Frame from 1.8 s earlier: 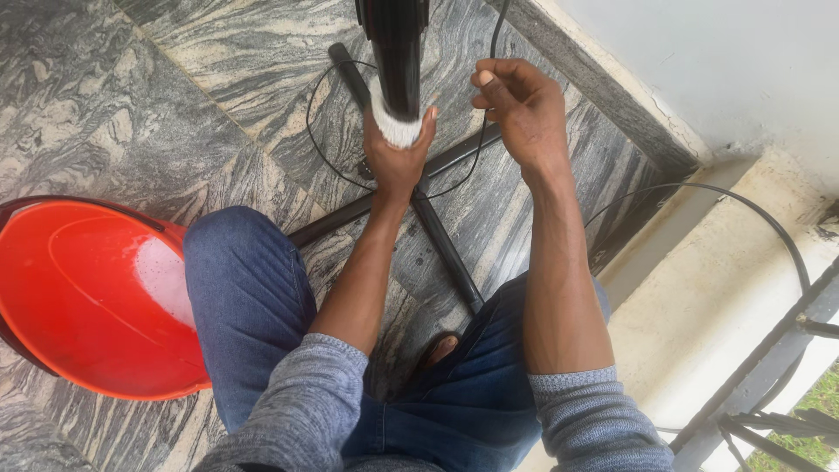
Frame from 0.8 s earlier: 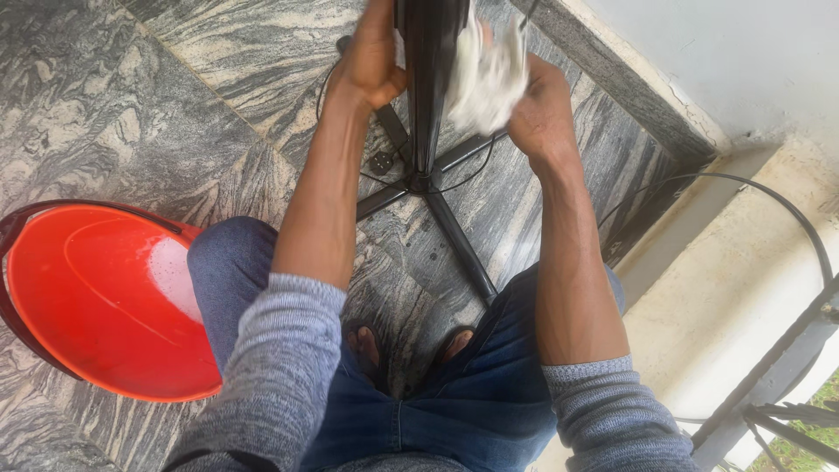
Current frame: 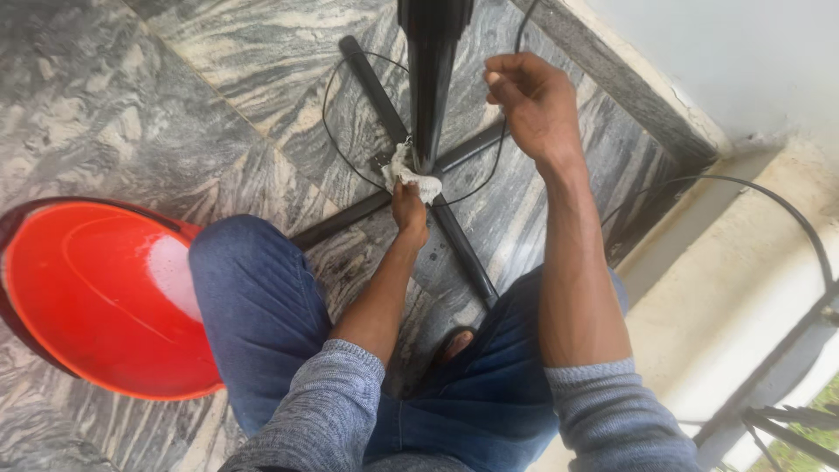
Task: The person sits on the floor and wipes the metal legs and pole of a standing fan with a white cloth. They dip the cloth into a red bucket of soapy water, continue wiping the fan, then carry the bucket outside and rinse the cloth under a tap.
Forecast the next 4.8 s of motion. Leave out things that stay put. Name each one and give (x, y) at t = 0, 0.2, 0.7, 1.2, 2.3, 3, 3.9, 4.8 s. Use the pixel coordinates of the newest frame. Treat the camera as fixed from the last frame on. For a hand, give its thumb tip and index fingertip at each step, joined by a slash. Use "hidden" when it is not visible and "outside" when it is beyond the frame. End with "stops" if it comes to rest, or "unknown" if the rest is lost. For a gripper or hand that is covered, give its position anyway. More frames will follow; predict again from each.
white cloth: (412, 177) (430, 183) (455, 166) (440, 181) (424, 188) hidden (445, 206) (489, 67)
black power cord with plug: (499, 147) (500, 158) (478, 130) stops
left hand: (413, 178)/(406, 172) (423, 185)/(421, 184) (436, 166)/(439, 158) (440, 142)/(428, 118) (431, 139)/(422, 119) (438, 142)/(424, 122) (434, 143)/(422, 125) (415, 110)/(434, 70)
right hand: (492, 77)/(488, 66) (485, 79)/(488, 52) (441, 164)/(438, 145) (450, 138)/(431, 160) (432, 175)/(418, 165) (439, 133)/(431, 135) (428, 173)/(414, 157) (454, 101)/(468, 83)

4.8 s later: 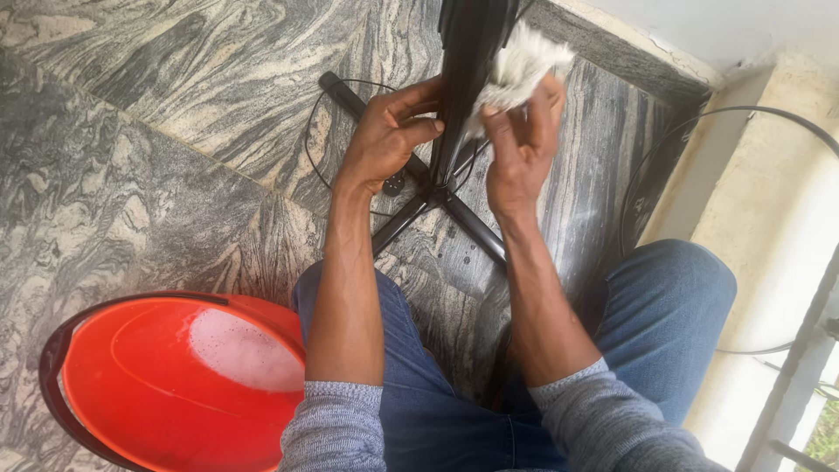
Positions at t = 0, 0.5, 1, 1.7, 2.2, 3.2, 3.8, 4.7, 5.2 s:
white cloth: (520, 68) (460, 164) (486, 61) (446, 171) (472, 209) (528, 272) (465, 197) (475, 176) (475, 162)
black power cord with plug: (475, 155) (475, 155) (475, 155) (475, 155) (475, 155) (475, 155) (475, 155) (475, 155) (523, 49)
left hand: (444, 127)/(452, 85) (433, 100)/(420, 56) (431, 85)/(419, 52) (416, 132)/(423, 114) (432, 156)/(431, 131) (486, 142)/(474, 92) (488, 129)/(487, 107) (480, 128)/(478, 122) (466, 118)/(460, 116)
right hand: (492, 109)/(500, 88) (454, 174)/(457, 172) (460, 83)/(514, 18) (431, 184)/(455, 155) (494, 196)/(495, 182) (510, 281)/(534, 274) (437, 213)/(461, 191) (476, 187)/(483, 173) (452, 183)/(449, 162)

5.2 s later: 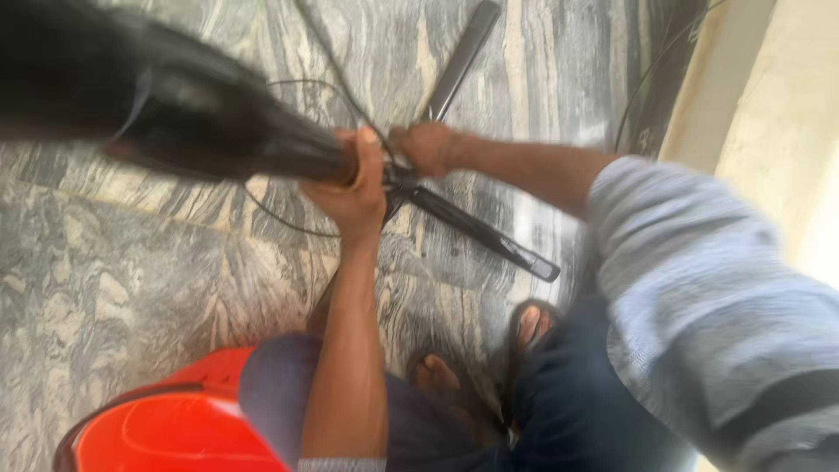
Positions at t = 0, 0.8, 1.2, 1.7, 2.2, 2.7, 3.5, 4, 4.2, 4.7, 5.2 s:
white cloth: (433, 141) (428, 113) (463, 15) (411, 133) (469, 16) (408, 172) (456, 50) (416, 171) (441, 232) (463, 246) (376, 267)
black power cord with plug: (349, 94) (363, 117) (358, 122) (351, 124) (326, 120) (342, 126) (318, 135) (346, 115) (359, 116) (389, 149) (389, 149)
left hand: (367, 139)/(359, 140) (363, 141)/(340, 135) (358, 141)/(338, 137) (357, 141)/(339, 139) (357, 139)/(342, 139) (358, 140)/(342, 142) (358, 147)/(332, 143) (360, 138)/(351, 138) (368, 137)/(360, 142) (394, 234)/(403, 224) (374, 250)/(373, 268)
right hand: (407, 180)/(399, 154) (431, 161)/(412, 127) (474, 61)/(461, 39) (416, 171)/(398, 158) (453, 72)/(454, 48) (422, 195)/(399, 160) (466, 75)/(453, 57) (429, 190)/(410, 170) (445, 228)/(426, 216) (463, 234)/(451, 218) (418, 223)/(401, 188)

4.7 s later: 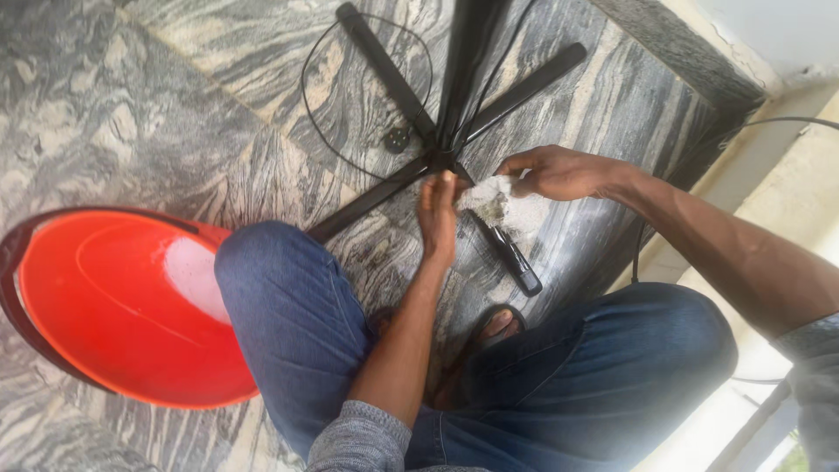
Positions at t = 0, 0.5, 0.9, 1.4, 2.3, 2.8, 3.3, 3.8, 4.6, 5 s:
white cloth: (501, 206) (390, 213) (384, 216) (374, 191) (303, 246) (292, 241) (417, 170) (325, 230) (425, 168) (435, 156)
black power cord with plug: (488, 85) (488, 85) (474, 123) (551, 96) (533, 89) (542, 94) (544, 88) (562, 93) (576, 87) (571, 83)
left hand: (446, 173)/(450, 174) (400, 195)/(384, 216) (390, 217)/(364, 221) (409, 189)/(391, 174) (329, 241)/(299, 246) (310, 219)/(299, 232) (418, 180)/(411, 156) (332, 244)/(312, 231) (425, 175)/(417, 145) (434, 166)/(418, 127)
right hand: (510, 192)/(499, 181) (474, 169)/(470, 138) (470, 133)/(470, 132) (732, 22)/(692, 17) (653, 15)/(604, 20) (669, 22)/(620, 31) (665, 4)/(616, 24) (688, 10)/(629, 29) outside/(637, 3) outside/(631, 2)

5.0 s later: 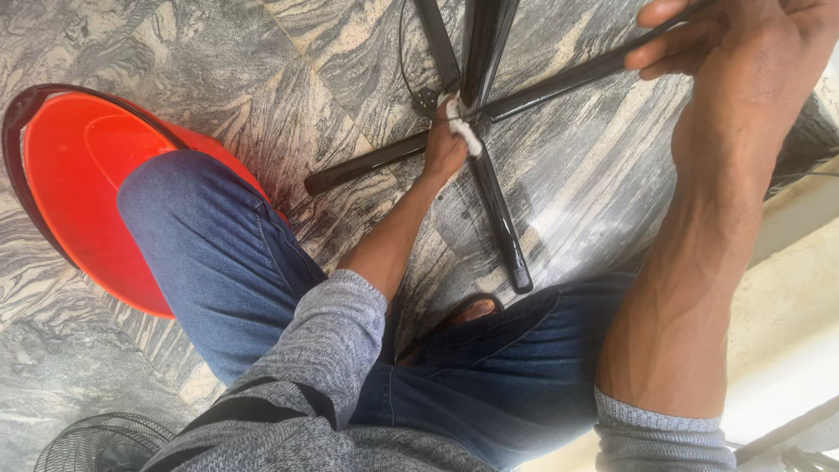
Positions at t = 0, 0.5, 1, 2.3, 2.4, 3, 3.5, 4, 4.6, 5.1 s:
white cloth: (460, 127) (419, 103) (423, 53) outside outside (438, 13) outside (425, 2) (417, 38) outside
black power cord with plug: (590, 73) (534, 79) (435, 100) (400, 62) (405, 61) (420, 76) (426, 60) (421, 74) (426, 78) (433, 63)
left hand: (456, 138)/(450, 92) (427, 106)/(419, 91) (432, 58)/(438, 49) outside outside/(450, 1) (454, 45)/(453, 18) outside (449, 46)/outside (462, 74)/(428, 49) outside
right hand: outside (576, 22)/(579, 7) outside (453, 29)/outside (455, 30)/outside (457, 35)/outside (455, 34)/outside (452, 37)/outside (453, 29)/outside (459, 35)/outside

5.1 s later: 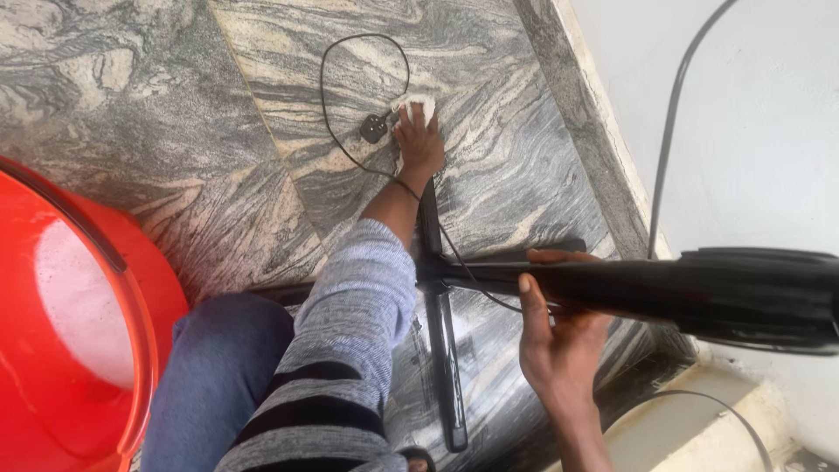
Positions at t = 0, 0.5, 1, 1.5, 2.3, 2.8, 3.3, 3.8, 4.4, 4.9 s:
white cloth: (417, 110) (422, 117) (433, 223) (440, 291) (494, 292) (547, 440) (766, 444) outside (742, 361) outside
black power cord with plug: (498, 302) (488, 305) (481, 296) (476, 281) (533, 273) (298, 201) stops
left hand: (431, 137)/(433, 111) (435, 149)/(436, 135) (447, 245)/(456, 234) (446, 271)/(439, 248) (517, 314)/(491, 261) (567, 443)/(544, 395) (657, 425)/(675, 332) (596, 269)/(616, 251) (636, 266)/(671, 243) (625, 261)/(669, 224)
right hand: (525, 283)/(566, 254) (522, 283)/(558, 255) (523, 281)/(570, 259) (527, 303)/(595, 259) (679, 359)/(620, 323) (549, 410)/(567, 419) outside (812, 368)/outside (810, 394)/outside outside

